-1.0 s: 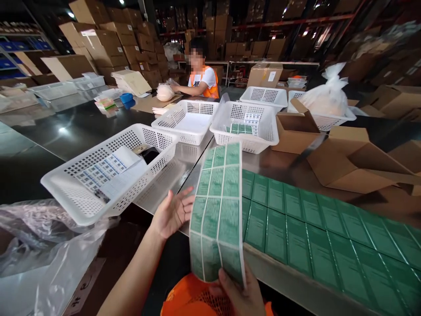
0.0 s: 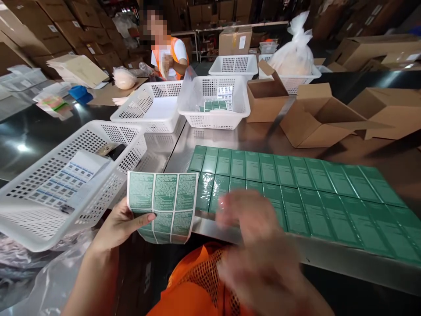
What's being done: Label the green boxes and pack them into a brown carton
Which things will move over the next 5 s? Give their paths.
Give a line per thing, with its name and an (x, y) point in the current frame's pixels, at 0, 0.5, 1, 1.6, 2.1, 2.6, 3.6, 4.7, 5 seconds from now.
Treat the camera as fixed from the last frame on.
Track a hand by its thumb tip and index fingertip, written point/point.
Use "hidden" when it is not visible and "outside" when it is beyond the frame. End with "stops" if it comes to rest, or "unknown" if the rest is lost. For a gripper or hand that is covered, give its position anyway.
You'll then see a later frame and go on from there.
sheet of green labels: (163, 207) (160, 213) (144, 226) (151, 216) (153, 217) (154, 218) (147, 217) (165, 231) (168, 229)
green label sticker: (186, 191) (182, 204) (168, 217) (169, 212) (171, 211) (173, 212) hidden (187, 186) (188, 187)
green label sticker: (165, 191) (162, 202) (146, 222) (151, 210) (152, 210) (153, 212) (147, 210) hidden hidden
green label sticker: (141, 190) (142, 199) (118, 224) (130, 209) (130, 212) (132, 212) (133, 207) hidden hidden
green label sticker: (182, 223) (175, 227) hidden hidden hidden hidden (154, 232) (168, 230) (170, 228)
green label sticker: (162, 222) (157, 225) hidden hidden hidden hidden (141, 226) hidden hidden
left hand: (155, 214)/(154, 194) (143, 209)/(136, 194) (125, 223)/(117, 216) (133, 210)/(127, 207) (133, 212)/(127, 208) (134, 213)/(127, 209) (136, 197)/(136, 200) (181, 196)/(175, 211) (181, 196)/(174, 211)

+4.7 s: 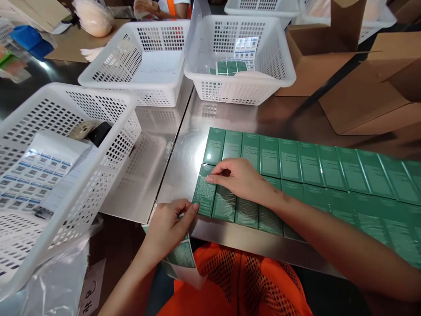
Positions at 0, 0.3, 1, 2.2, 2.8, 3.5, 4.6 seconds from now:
sheet of green labels: (181, 256) (185, 253) (186, 249) (190, 246) (195, 245) (190, 249) (200, 284)
green label sticker: hidden hidden hidden (190, 235) (202, 234) (202, 229) (229, 200)
green label sticker: (184, 255) (188, 251) (189, 245) hidden hidden hidden hidden
left hand: (197, 204)/(189, 222) (197, 203)/(189, 222) (197, 201)/(188, 219) (145, 191)/(161, 215) (177, 190)/(167, 224) (177, 187)/(168, 220) (213, 213)/(205, 219)
right hand: (205, 177)/(211, 181) (205, 177)/(211, 182) (206, 177)/(210, 181) (210, 232)/(216, 228) (215, 228)/(207, 220) (219, 235)/(204, 240) (242, 185)/(238, 183)

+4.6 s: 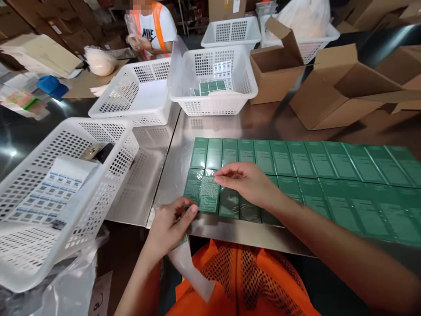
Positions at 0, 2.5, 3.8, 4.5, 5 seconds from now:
sheet of green labels: (186, 263) (221, 219) (209, 225) (200, 277) (213, 272)
green label sticker: hidden (202, 198) hidden (239, 201) (231, 198)
left hand: (196, 205)/(193, 214) (209, 201)/(205, 189) (199, 205)/(203, 200) (221, 215)/(218, 220) (223, 205)/(219, 224)
right hand: (214, 178)/(213, 178) (236, 217)/(243, 194) (224, 219)/(212, 219) (245, 183)/(247, 185) (232, 182)/(235, 186)

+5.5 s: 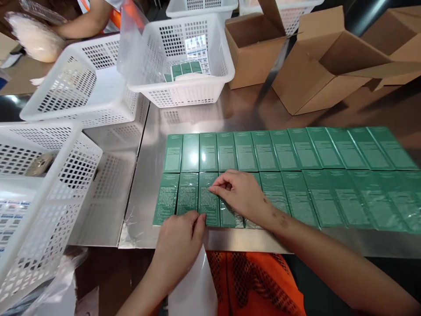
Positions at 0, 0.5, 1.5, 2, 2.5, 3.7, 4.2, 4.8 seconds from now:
sheet of green labels: (194, 288) (164, 266) (181, 247) (189, 249) (150, 266) (210, 288) (202, 297) (185, 246)
green label sticker: hidden hidden (212, 237) (221, 240) (275, 281) (232, 205) (233, 205) (228, 197)
green label sticker: hidden hidden (181, 240) (190, 236) hidden (217, 278) (206, 278) (191, 234)
left hand: (202, 212)/(197, 233) (137, 187)/(142, 207) (147, 237)/(146, 209) (156, 226)/(150, 221) (133, 198)/(133, 214) (221, 217)/(216, 234) (216, 214)/(205, 233) (145, 196)/(157, 218)
right hand: (210, 187)/(215, 192) (201, 277)/(204, 211) (215, 233)/(206, 213) (225, 228)/(224, 223) (324, 300)/(318, 306) (231, 185)/(235, 191) (237, 188)/(250, 158) (211, 225)/(198, 217)

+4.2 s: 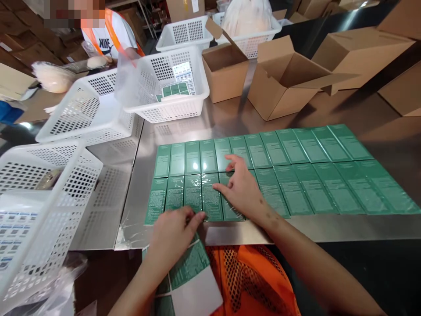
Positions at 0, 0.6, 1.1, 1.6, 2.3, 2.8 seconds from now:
sheet of green labels: (184, 281) (166, 234) (132, 226) (132, 222) (141, 213) (138, 219)
green label sticker: (212, 200) (206, 193) stops
green label sticker: (189, 265) (172, 223) (142, 255) (158, 160) (164, 161) (163, 162)
left hand: (198, 210)/(190, 228) (135, 194)/(145, 213) (91, 177)/(118, 182) (151, 168)/(151, 179) (159, 169)/(153, 179) (161, 170)/(147, 180)
right hand: (216, 186)/(226, 159) (189, 215)/(178, 210) (162, 257)/(136, 253) (157, 149)/(160, 150) (163, 150)/(168, 154) (167, 150)/(166, 129)

